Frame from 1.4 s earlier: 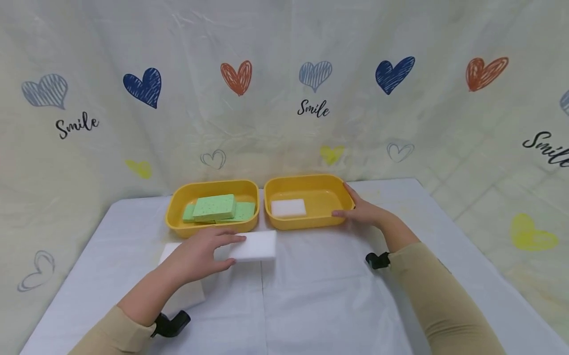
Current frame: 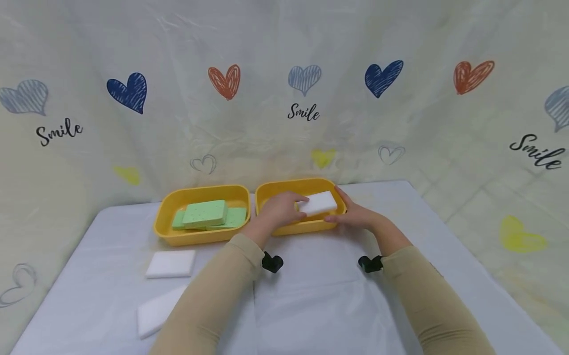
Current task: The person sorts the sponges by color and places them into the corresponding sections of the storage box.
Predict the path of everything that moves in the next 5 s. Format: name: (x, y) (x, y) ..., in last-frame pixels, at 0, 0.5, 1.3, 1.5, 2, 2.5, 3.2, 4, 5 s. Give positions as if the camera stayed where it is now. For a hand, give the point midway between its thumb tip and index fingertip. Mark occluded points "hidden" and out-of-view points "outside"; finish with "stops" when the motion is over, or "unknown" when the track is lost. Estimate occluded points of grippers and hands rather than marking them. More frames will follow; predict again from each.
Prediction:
white sponge: (171, 263) (171, 263) (171, 263) (171, 263) (171, 263) (170, 264) (170, 265) (170, 263) (198, 238)
left hand: (315, 209) (318, 213) (313, 205) (305, 210) (272, 231) (222, 250) (177, 263) (169, 267) (197, 242)

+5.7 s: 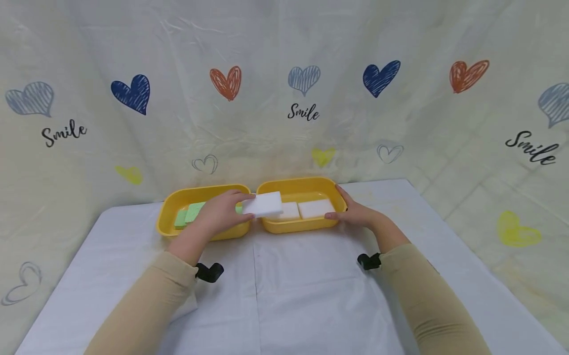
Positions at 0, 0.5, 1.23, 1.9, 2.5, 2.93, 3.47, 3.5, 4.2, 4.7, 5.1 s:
white sponge: (262, 205) (282, 200) (280, 204) stops
white sponge: (187, 307) (187, 307) (187, 307) (187, 307) (187, 307) (187, 307) (162, 300) (162, 300) (178, 280) stops
left hand: (261, 208) (282, 203) (280, 203) (267, 204) (226, 234) (199, 274) (187, 305) (187, 305) (202, 291) (202, 290) (186, 291)

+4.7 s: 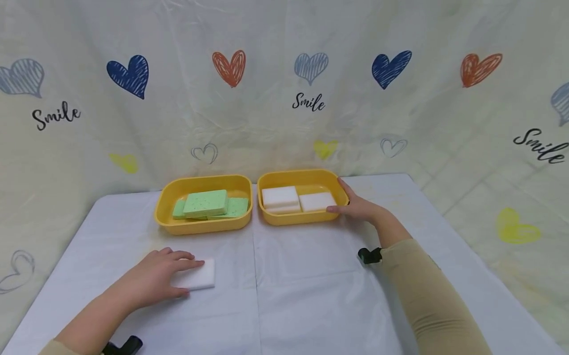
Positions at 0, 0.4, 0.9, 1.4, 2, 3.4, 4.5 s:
white sponge: (191, 276) (189, 278) (189, 283) (198, 277) (244, 245) (319, 189) (325, 192)
left hand: (202, 282) (186, 284) (184, 285) (189, 278) (231, 249) (312, 194) (319, 193)

